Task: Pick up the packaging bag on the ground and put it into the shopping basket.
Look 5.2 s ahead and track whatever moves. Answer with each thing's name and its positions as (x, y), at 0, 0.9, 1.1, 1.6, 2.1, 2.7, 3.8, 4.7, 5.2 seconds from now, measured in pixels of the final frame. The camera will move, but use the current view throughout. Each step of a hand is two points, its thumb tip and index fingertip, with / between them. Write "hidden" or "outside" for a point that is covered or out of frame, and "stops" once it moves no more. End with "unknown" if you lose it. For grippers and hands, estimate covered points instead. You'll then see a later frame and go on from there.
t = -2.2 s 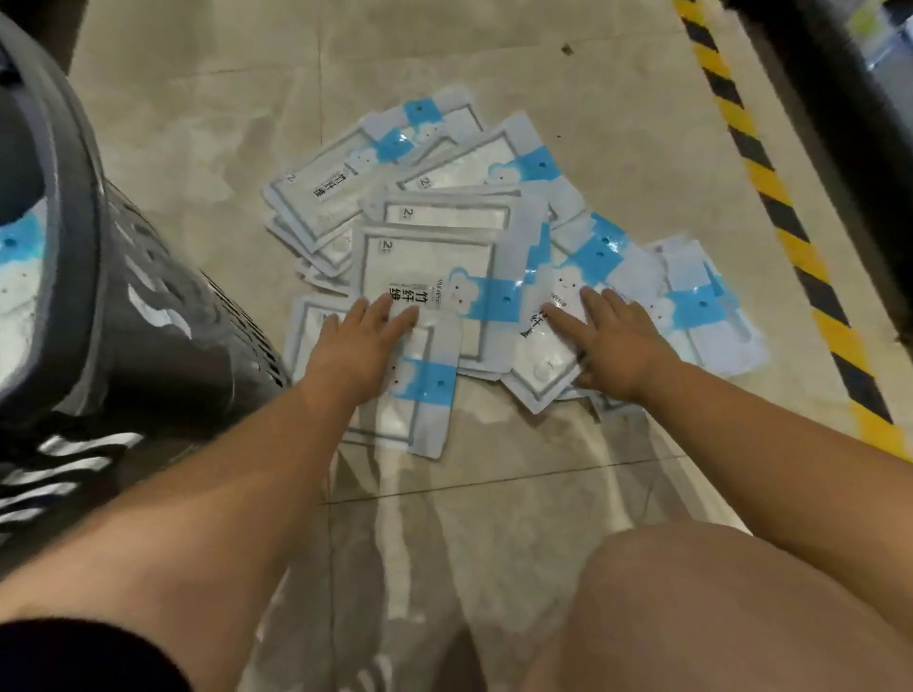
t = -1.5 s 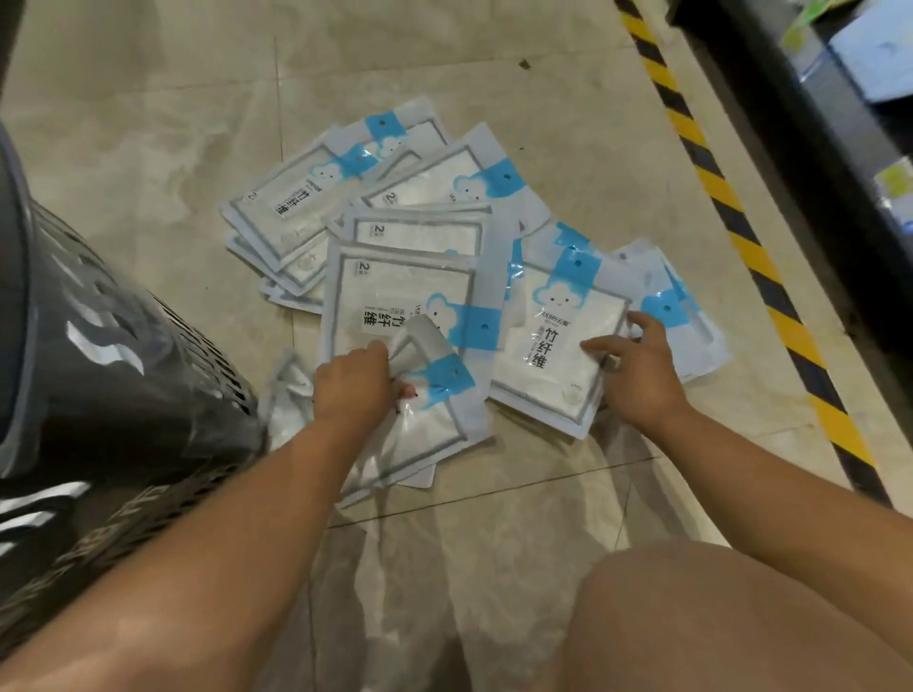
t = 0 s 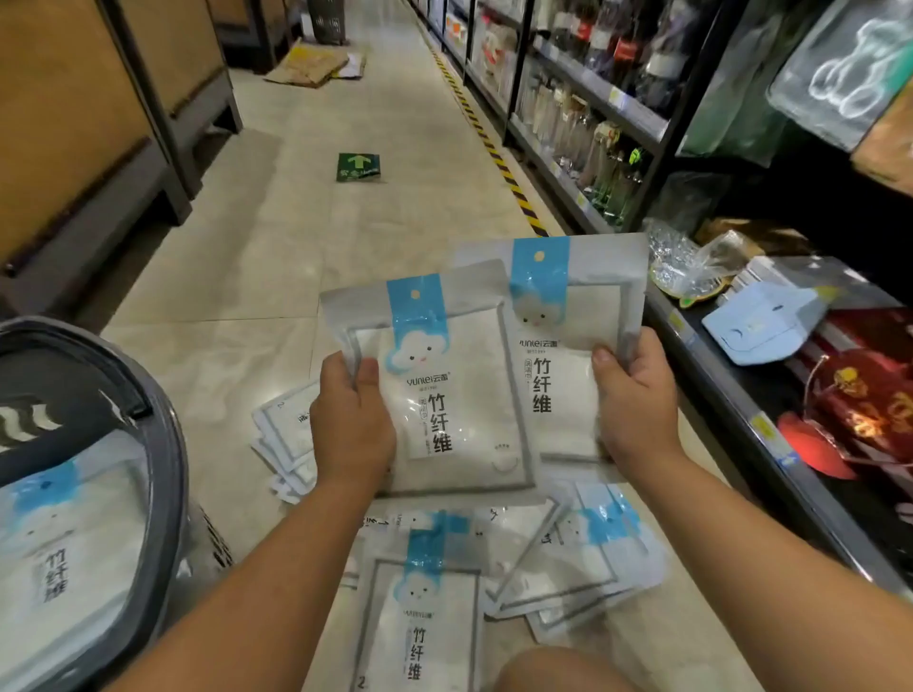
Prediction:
white and blue packaging bag: (435, 388) outside outside outside outside outside stops
white and blue packaging bag: (549, 357) outside outside (41, 554) (25, 577) (42, 566) stops
left hand: (365, 360)/(367, 383) outside outside outside outside outside (410, 351)/(382, 286) (419, 633)/(362, 539) (388, 613)/(359, 585)
right hand: (599, 354)/(599, 342) outside outside (93, 500)/(130, 446) (14, 636)/(28, 525) (20, 550)/(26, 500) (522, 352)/(541, 290) (499, 545)/(506, 522) (528, 548)/(562, 535)

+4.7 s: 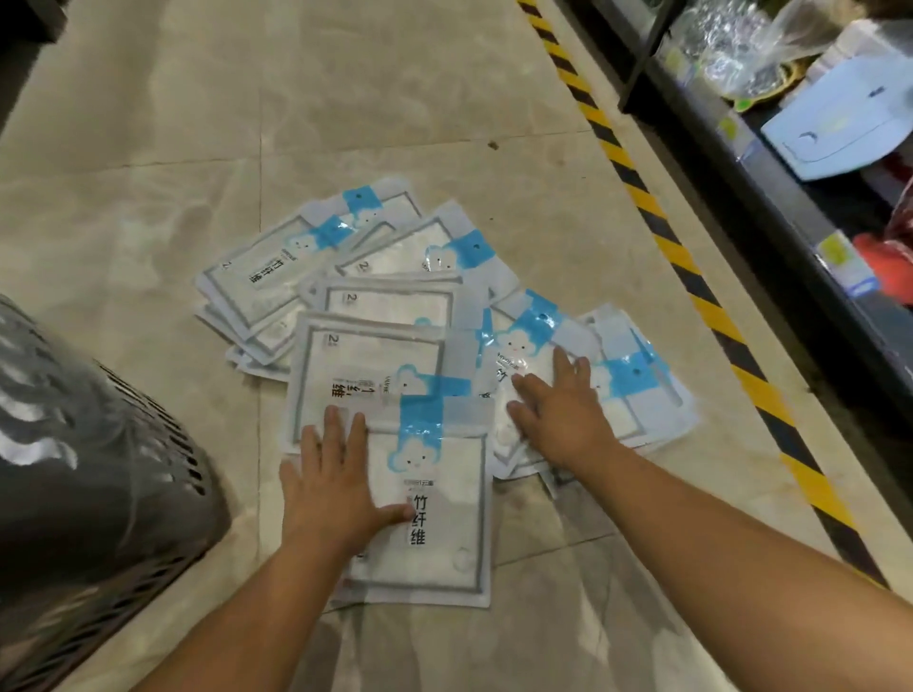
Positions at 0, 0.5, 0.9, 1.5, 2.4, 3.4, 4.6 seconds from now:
white and blue packaging bag: (414, 502) (408, 489) (421, 398) outside hidden outside outside
white and blue packaging bag: (531, 378) (541, 382) (570, 330) outside hidden outside outside
left hand: (420, 501)/(343, 408) (383, 483)/(347, 457) (367, 387)/(353, 364) outside unknown
right hand: (509, 405)/(516, 381) (542, 406)/(581, 390) (606, 336)/(607, 320) outside outside outside outside

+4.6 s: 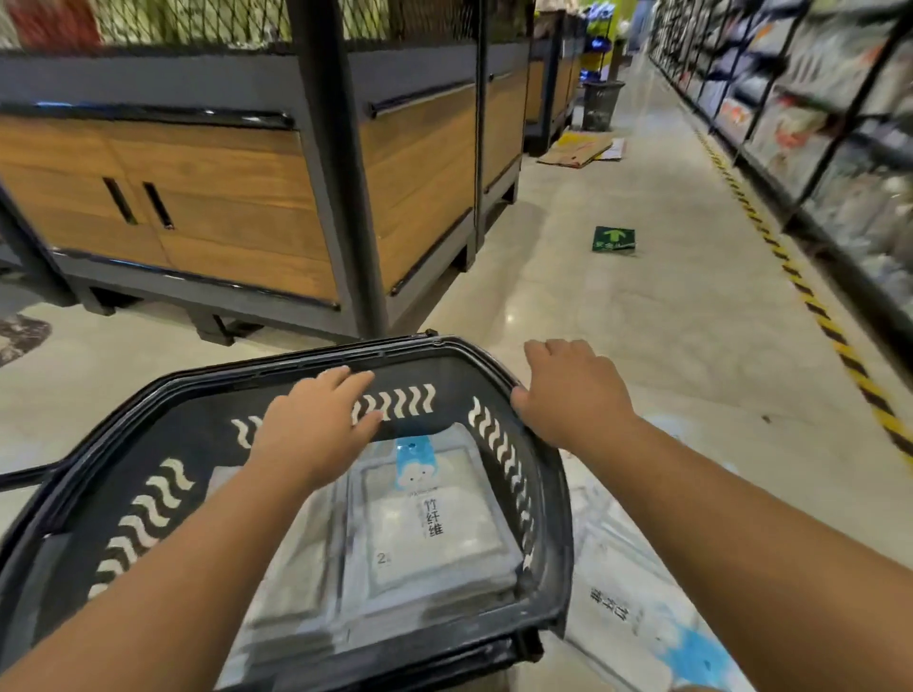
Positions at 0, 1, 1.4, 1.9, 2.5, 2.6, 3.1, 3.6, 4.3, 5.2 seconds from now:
white and blue packaging bag: (746, 620) (746, 620) (746, 620) outside (887, 623) outside (748, 326) (347, 309) (251, 526) (262, 545)
white and blue packaging bag: (802, 672) (802, 672) (802, 672) outside (902, 633) outside (832, 358) (481, 311) (401, 485) (416, 508)
left hand: (377, 405)/(369, 365) (684, 596)/(673, 532) (650, 638)/(667, 562) (639, 673)/(592, 611) (691, 533)/(681, 541) (713, 490)/(705, 498) (619, 302)/(614, 310) (323, 289)/(324, 304) (251, 485)/(224, 479) (301, 520)/(298, 480)
right hand: (514, 382)/(527, 359) (893, 671)/outside outside/(783, 675) outside outside outside (875, 363)/(886, 352) (510, 310)/(509, 306) (425, 477)/(437, 460) (388, 507)/(411, 457)

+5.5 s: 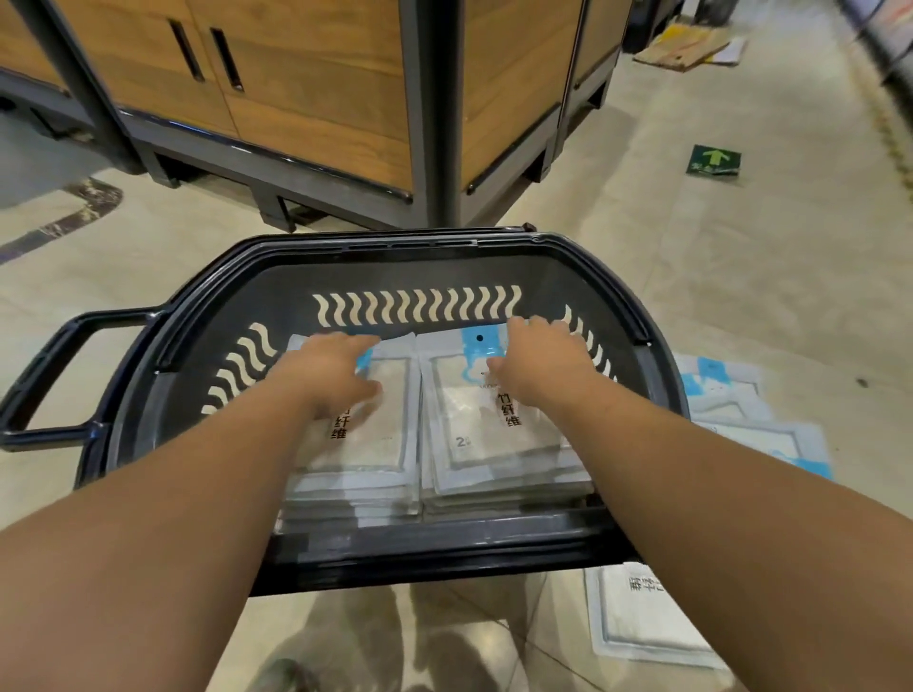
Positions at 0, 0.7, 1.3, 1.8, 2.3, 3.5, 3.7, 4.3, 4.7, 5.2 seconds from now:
white and blue packaging bag: (672, 589) (672, 589) (672, 589) (672, 589) (677, 624) (871, 276) (751, 222) (342, 330) (329, 398) (337, 407)
white and blue packaging bag: hidden (809, 611) (809, 611) (809, 611) (831, 645) outside (839, 223) (474, 309) (474, 383) (479, 397)
left hand: (380, 382)/(374, 332) (709, 297)/(692, 231) (797, 525)/(785, 460) (664, 606)/(655, 515) (658, 586)/(649, 570) (776, 218)/(747, 241) (664, 178)/(649, 200) (310, 293)/(294, 302) (312, 363)/(275, 362) (380, 402)/(370, 361)
right hand: (492, 357)/(512, 333) (903, 319)/outside outside (834, 653)/(830, 627) (870, 674)/outside outside (902, 206)/(892, 233) (489, 286)/(483, 291) (491, 366)/(502, 365) (437, 413)/(444, 365)

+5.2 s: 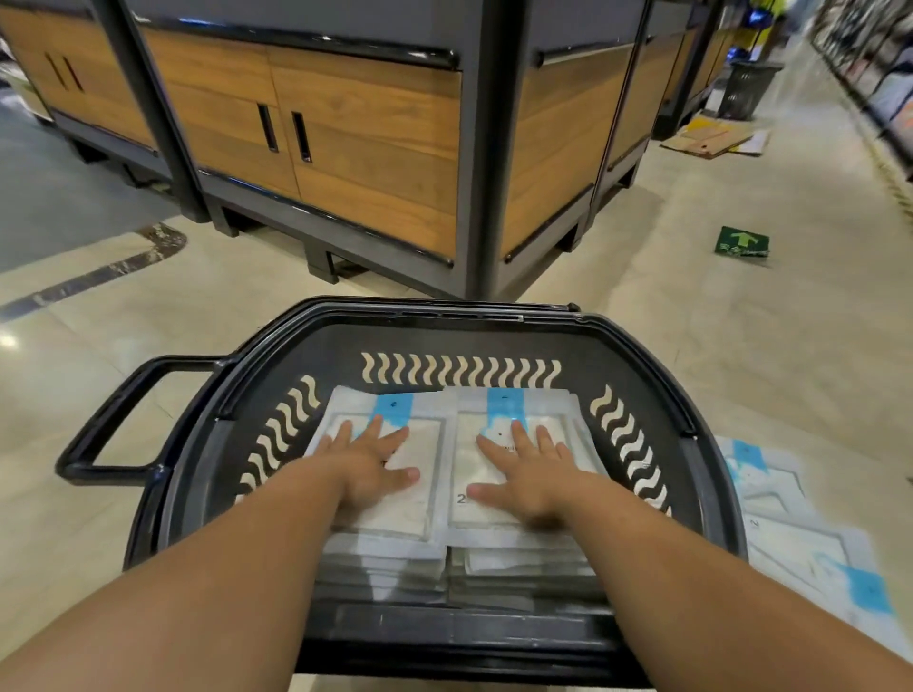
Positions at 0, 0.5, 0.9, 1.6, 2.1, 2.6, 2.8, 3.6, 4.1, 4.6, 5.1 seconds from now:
white and blue packaging bag: (514, 468) (537, 477) stops
white and blue packaging bag: (737, 620) (737, 620) (737, 620) (737, 620) (737, 620) (736, 639) (721, 691) outside outside (866, 352) (492, 335)
white and blue packaging bag: outside outside outside outside outside outside outside outside outside outside (629, 349)
left hand: (415, 465)/(407, 420) (411, 453)/(399, 420) (546, 356)/(521, 345) outside (781, 648)/(784, 588) (750, 679)/(752, 593) outside/(728, 616) (815, 689)/outside outside/(878, 527) (774, 289)/(755, 299) (443, 288)/(434, 311)
right hand: (471, 481)/(479, 430) (505, 465)/(512, 428) (645, 375)/(639, 346) outside outside outside outside outside outside outside (627, 335)/(622, 327)

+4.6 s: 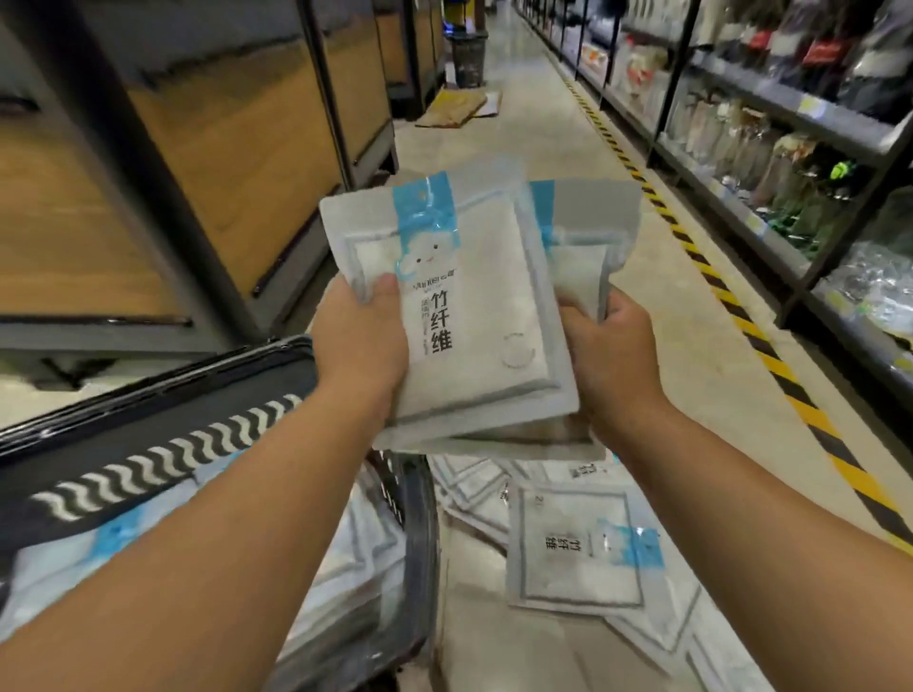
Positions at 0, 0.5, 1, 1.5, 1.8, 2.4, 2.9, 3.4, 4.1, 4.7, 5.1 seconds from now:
white and blue packaging bag: (449, 307) (90, 438) (75, 635) (62, 645) (59, 643) (23, 621) hidden hidden hidden hidden hidden
white and blue packaging bag: (573, 314) (237, 393) (254, 533) (274, 535) (274, 537) (293, 507) (293, 507) hidden hidden hidden hidden
white and blue packaging bag: (582, 549) (582, 549) (582, 549) (582, 549) (582, 549) (582, 549) (582, 549) (582, 549) (618, 635) (683, 579) (719, 479)
white and blue packaging bag: (831, 599) (831, 599) (831, 599) (831, 599) (831, 599) (831, 599) (831, 599) (831, 599) (851, 687) (871, 638) (910, 533)
left hand: (383, 270)/(385, 281) (30, 398)/(29, 430) (8, 607)/outside (147, 611)/(130, 544) (147, 612)/(130, 545) (290, 420)/(275, 382) (598, 390)/(585, 335) (597, 524)/(589, 473) (580, 615)/(547, 578) (610, 536)/(598, 549) (618, 433)/(613, 448)
right hand: (545, 297)/(547, 301) (276, 364)/(268, 358) (290, 490)/(317, 461) (243, 561)/(256, 494) (240, 560)/(254, 496) (389, 377)/(405, 330) (729, 402)/(749, 353) (807, 607)/(818, 562) outside (864, 634)/(865, 643) (854, 486)/(856, 470)

